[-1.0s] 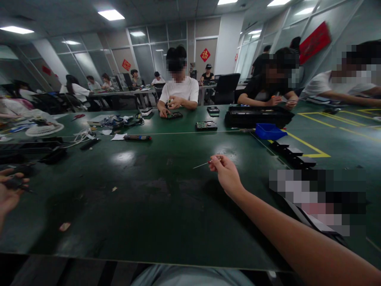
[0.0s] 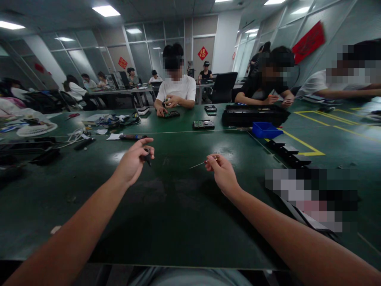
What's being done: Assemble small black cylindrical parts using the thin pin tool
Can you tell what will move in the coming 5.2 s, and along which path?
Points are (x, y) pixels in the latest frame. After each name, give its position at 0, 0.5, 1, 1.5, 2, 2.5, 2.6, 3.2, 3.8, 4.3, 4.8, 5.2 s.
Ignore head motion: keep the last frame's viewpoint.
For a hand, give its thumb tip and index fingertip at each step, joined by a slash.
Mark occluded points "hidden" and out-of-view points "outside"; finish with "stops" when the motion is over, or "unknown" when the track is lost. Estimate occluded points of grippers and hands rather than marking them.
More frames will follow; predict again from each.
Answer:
thin pin tool with red and gold handle: (207, 162) (206, 162) (202, 165) (199, 164) (198, 167) (198, 166) (198, 167) (198, 168) (198, 169) (199, 166) (200, 163) (205, 164)
black cylindrical part with silver rim: (146, 156) (177, 169) (177, 169) (178, 168) (177, 168) (177, 169) (177, 169) (177, 169) (178, 169) (178, 169) (179, 167) (181, 170)
left hand: (148, 153)/(152, 141) (178, 169)/(183, 160) (178, 173)/(182, 166) (180, 172)/(184, 163) (181, 173)/(184, 164) stops
right hand: (208, 156)/(206, 159) (208, 156)/(205, 160) (205, 159)/(202, 160) (201, 163)/(199, 161) (199, 162)/(204, 176) (199, 167)/(196, 163) (200, 164)/(195, 164) (199, 166)/(195, 163) (200, 165)/(196, 162) (201, 163)/(198, 165) (205, 158)/(203, 160) (210, 154)/(208, 160)

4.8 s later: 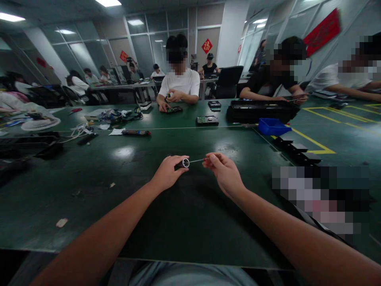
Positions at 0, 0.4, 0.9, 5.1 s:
black cylindrical part with silver rim: (183, 164) (184, 167) (177, 158) hidden
left hand: (187, 168)/(190, 159) (186, 171)/(190, 161) (181, 160)/(182, 152) unknown

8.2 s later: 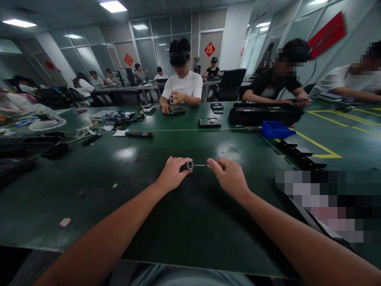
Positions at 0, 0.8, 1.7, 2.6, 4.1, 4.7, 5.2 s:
small round metal cap: hidden hidden hidden hidden hidden (192, 170) (194, 177)
right hand: (209, 159)/(216, 173) (209, 162)/(205, 161) (218, 152)/(214, 159) (210, 157)/(215, 171) (217, 153)/(216, 159) (213, 158)/(211, 160) (214, 157)/(213, 160)

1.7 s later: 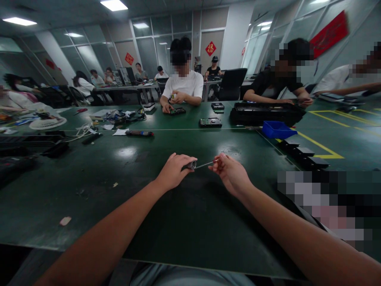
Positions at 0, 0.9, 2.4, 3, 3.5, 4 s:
small round metal cap: hidden hidden hidden (193, 169) (195, 177) (195, 177)
left hand: (192, 169)/(197, 160) (192, 171)/(195, 162) (192, 171)/(195, 162) (192, 173)/(195, 164) (188, 165)/(190, 154) (194, 173)/(197, 169)
right hand: (219, 152)/(215, 159) (211, 157)/(216, 171) (218, 152)/(217, 159) (214, 158)/(212, 160) stops

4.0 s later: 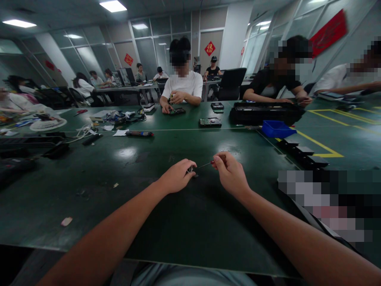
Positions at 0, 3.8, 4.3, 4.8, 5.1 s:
black cylindrical part with silver rim: hidden (25, 182) (28, 179) (32, 177) (61, 159)
left hand: (194, 173)/(197, 169) (29, 178)/(24, 173) unknown

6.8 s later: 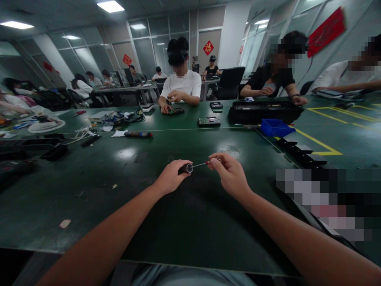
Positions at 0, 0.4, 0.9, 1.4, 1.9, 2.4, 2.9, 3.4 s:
right hand: (212, 159)/(209, 159) (209, 158)/(214, 171) (207, 164)/(207, 164) (210, 160)/(205, 158) (209, 159)/(208, 159) (220, 150)/(217, 156) (214, 154)/(211, 158) (212, 157)/(211, 161)

